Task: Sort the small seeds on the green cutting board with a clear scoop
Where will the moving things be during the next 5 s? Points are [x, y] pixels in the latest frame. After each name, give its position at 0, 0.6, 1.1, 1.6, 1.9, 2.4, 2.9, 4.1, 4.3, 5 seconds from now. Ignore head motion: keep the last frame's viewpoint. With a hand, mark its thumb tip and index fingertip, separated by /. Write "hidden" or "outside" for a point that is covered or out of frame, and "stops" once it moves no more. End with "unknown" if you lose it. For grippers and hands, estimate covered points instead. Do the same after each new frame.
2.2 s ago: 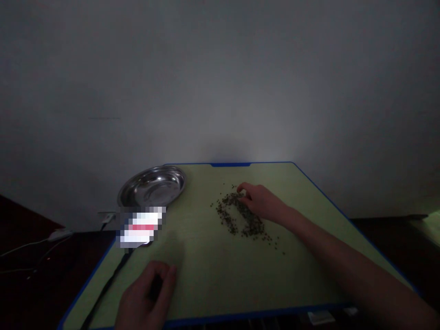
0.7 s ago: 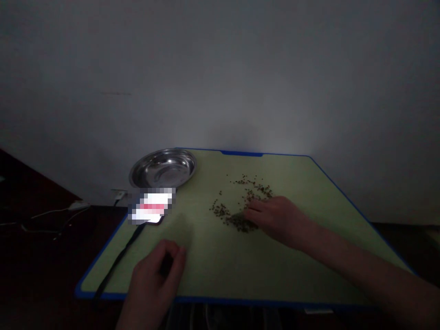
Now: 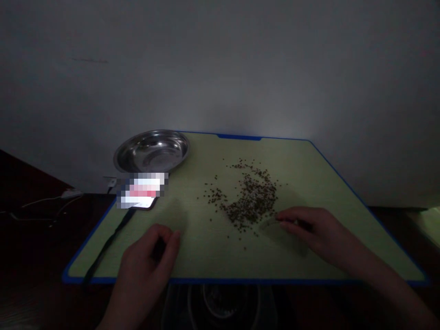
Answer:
clear plastic scoop: [276, 226] [258, 243] [243, 264] [270, 243] [265, 237] [252, 242] [234, 264] [240, 259] [290, 220] [261, 230]
right hand: [282, 221]/[274, 224] [254, 228]/[247, 229] [239, 251]/[233, 257] [270, 223]/[263, 224] [264, 219]/[258, 219] [250, 224]/[244, 224] [230, 249]/[226, 255] [240, 241]/[237, 248] [292, 214]/[292, 224] [260, 214]/[263, 220]

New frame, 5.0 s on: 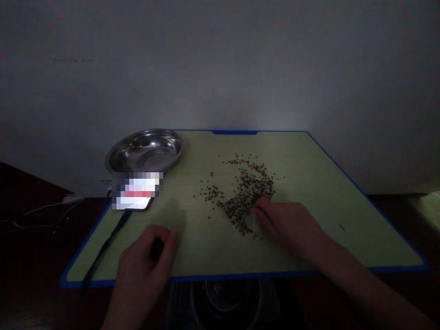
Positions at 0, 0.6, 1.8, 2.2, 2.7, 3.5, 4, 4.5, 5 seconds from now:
clear plastic scoop: [258, 225] [282, 241] [245, 239] [236, 261] [247, 244] [252, 223] [238, 227] [236, 231] [237, 241]
right hand: [258, 209]/[261, 215] [275, 221]/[283, 229] [244, 226]/[252, 232] [232, 242]/[242, 244] [246, 233]/[256, 241] [250, 213]/[260, 221] [238, 214]/[248, 220] [234, 220]/[244, 223] [235, 227]/[246, 231]

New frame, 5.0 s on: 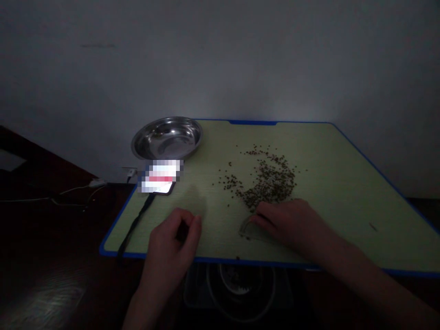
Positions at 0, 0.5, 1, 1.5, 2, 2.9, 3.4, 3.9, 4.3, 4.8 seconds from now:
clear plastic scoop: [254, 229] [249, 252] [252, 218] [246, 253] [234, 231] [246, 150] [219, 174] [255, 186] [296, 183] [262, 177]
pile of small dark seeds: [268, 181] [268, 181] [267, 180] [268, 178] [268, 178] [268, 178] [261, 171] [266, 171] stops
right hand: [253, 215]/[263, 220] [246, 236]/[259, 241] [254, 209]/[264, 215] [246, 241]/[256, 250] [241, 221]/[245, 226] [250, 148]/[253, 148] [234, 170]/[228, 175] [273, 181]/[261, 183] [302, 181]/[289, 175] [272, 177]/[267, 179]

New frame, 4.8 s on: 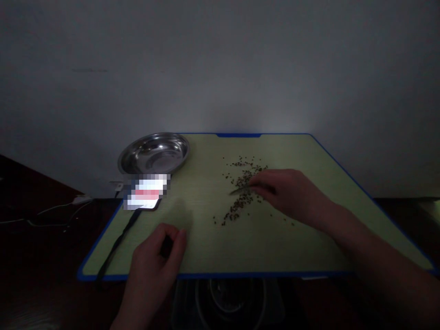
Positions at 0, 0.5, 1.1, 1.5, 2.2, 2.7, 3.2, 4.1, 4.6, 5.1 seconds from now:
clear plastic scoop: [245, 190] [236, 205] [253, 182] [260, 197] [280, 224] [262, 241] [280, 244] [280, 255] [246, 262] [278, 254]
pile of small dark seeds: [250, 185] [253, 183] [254, 187] [256, 192] [261, 193] stops
right hand: [255, 189]/[251, 191] [246, 202]/[241, 211] [258, 183]/[254, 185] [269, 201]/[262, 200] [285, 219]/[273, 214] [265, 235]/[251, 227] [284, 238]/[270, 229] [283, 246]/[268, 236] [252, 253]/[238, 249] [286, 246]/[275, 240]

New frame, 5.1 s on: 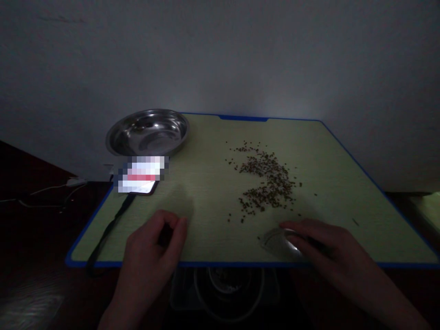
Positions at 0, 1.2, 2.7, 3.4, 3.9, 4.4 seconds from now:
clear plastic scoop: [282, 244] [265, 220] [274, 208] [261, 223] [254, 205] [241, 203]
right hand: [292, 237]/[279, 230] [271, 210]/[262, 204] [276, 202]/[269, 197] [270, 217]/[259, 213] [260, 201]/[255, 199] [246, 194]/[244, 195]

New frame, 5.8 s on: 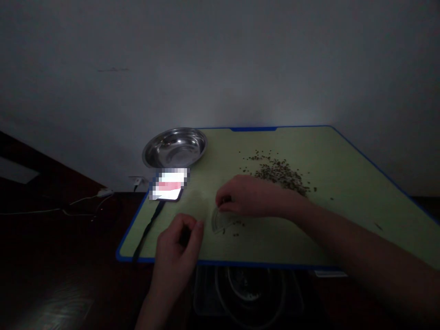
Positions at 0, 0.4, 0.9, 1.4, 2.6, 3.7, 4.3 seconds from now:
clear plastic scoop: [221, 220] [238, 246] [247, 238] [238, 249] [321, 188] [319, 237] [307, 242]
pile of small dark seeds: [280, 180] [280, 180] [280, 180] [280, 180] [280, 180] [272, 186] [275, 186]
left hand: [199, 222]/[196, 237] [200, 222]/[198, 236] [201, 221]/[198, 235] [202, 221]/[199, 234] [202, 218]/[196, 230] [207, 219]/[200, 230] [205, 221]/[201, 233]
right hand: [223, 207]/[219, 212] [238, 233]/[238, 238] [247, 232]/[246, 236] [238, 239]/[237, 243] [323, 179]/[325, 185] [316, 219]/[313, 227] [307, 226]/[301, 232]

